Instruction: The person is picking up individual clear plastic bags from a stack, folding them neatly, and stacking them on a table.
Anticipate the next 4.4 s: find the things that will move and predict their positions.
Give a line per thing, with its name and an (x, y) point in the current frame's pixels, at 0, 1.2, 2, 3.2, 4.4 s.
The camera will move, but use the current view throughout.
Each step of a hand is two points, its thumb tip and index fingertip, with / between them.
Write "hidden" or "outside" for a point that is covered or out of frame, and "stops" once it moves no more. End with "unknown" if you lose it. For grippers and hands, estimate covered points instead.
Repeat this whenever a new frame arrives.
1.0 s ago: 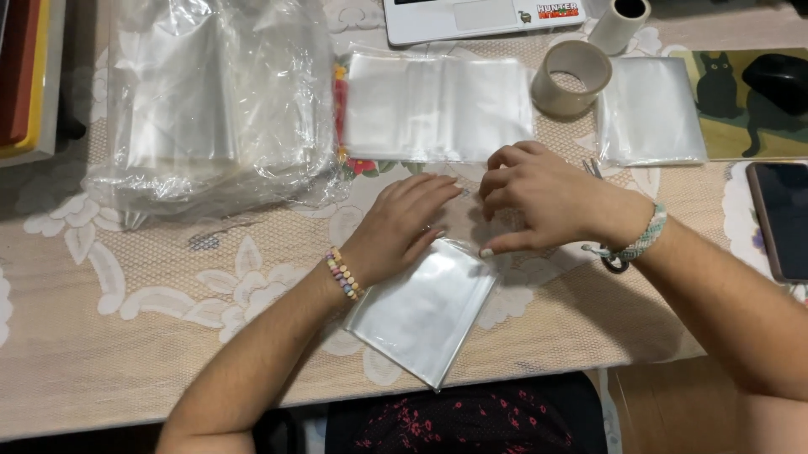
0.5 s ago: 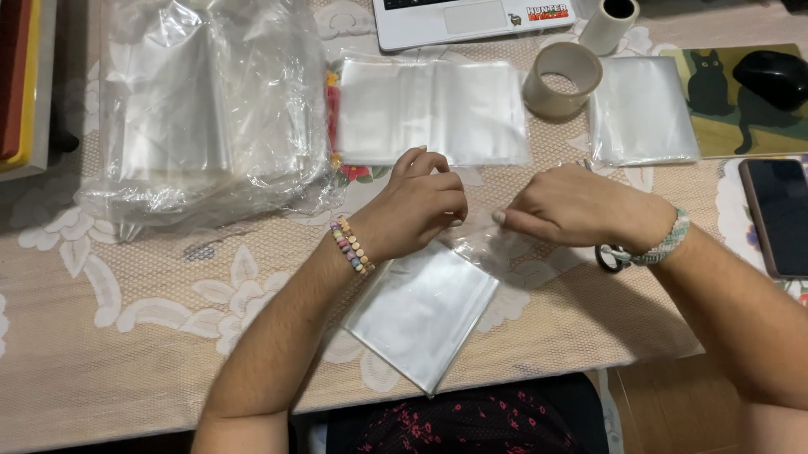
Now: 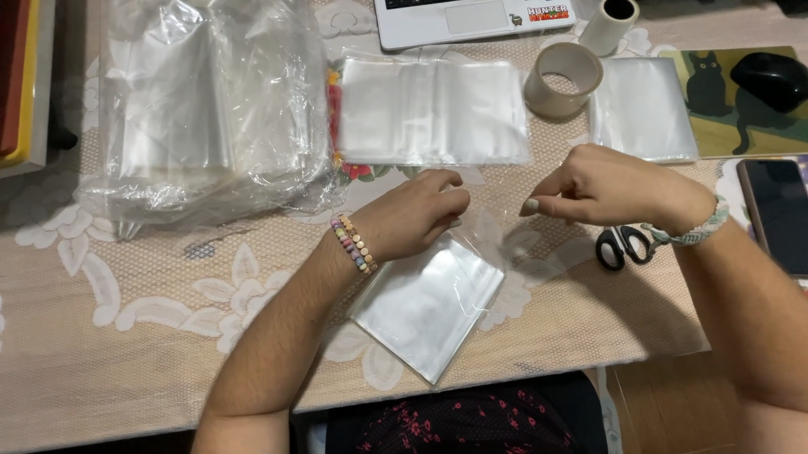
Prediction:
stack of clear plastic bags: (427, 306) (422, 311) (426, 344) (464, 257) (458, 239)
clear outer packaging bag: (438, 288) (431, 292) (438, 320) (238, 302) (182, 314)
left hand: (456, 216)/(447, 222) (468, 211)/(477, 215) (489, 275)/(507, 217) (216, 299)/(240, 289) (420, 277)/(413, 228)
right hand: (529, 213)/(532, 225) (466, 245)/(464, 234) (446, 304)/(433, 296) (505, 256)/(493, 244) (505, 268)/(508, 290)

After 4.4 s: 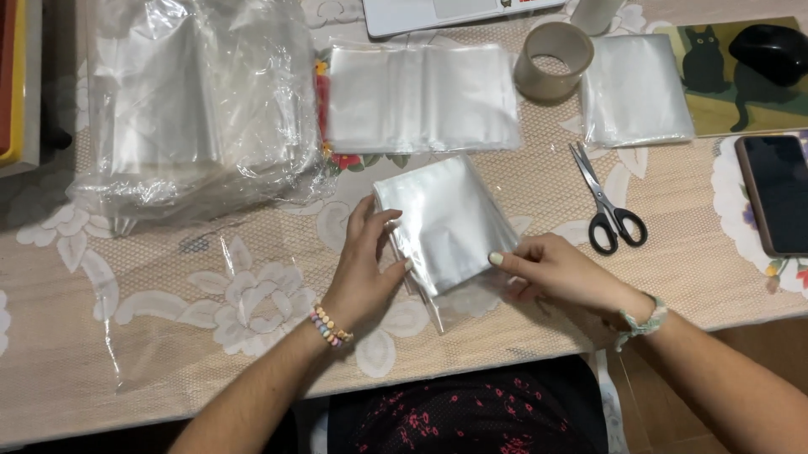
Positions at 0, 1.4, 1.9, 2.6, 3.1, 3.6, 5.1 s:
single clear plastic bag: hidden (415, 157) (400, 188) (456, 123) (420, 100) (413, 99) hidden
single clear plastic bag: hidden (412, 166) (387, 195) (330, 214) (291, 231) (305, 221) (390, 109)
left hand: (408, 267)/(401, 217) (386, 194)/(359, 173) (374, 207)/(386, 187) (301, 208)/(302, 192) (259, 216)/(261, 211) (287, 206)/(281, 200) (308, 91)/(304, 84)
right hand: (493, 255)/(499, 277) (443, 179)/(439, 169) (369, 243)/(395, 223) (505, 103)/(498, 96) (477, 61)/(466, 56) (469, 77)/(486, 32) (479, 76)/(477, 85)

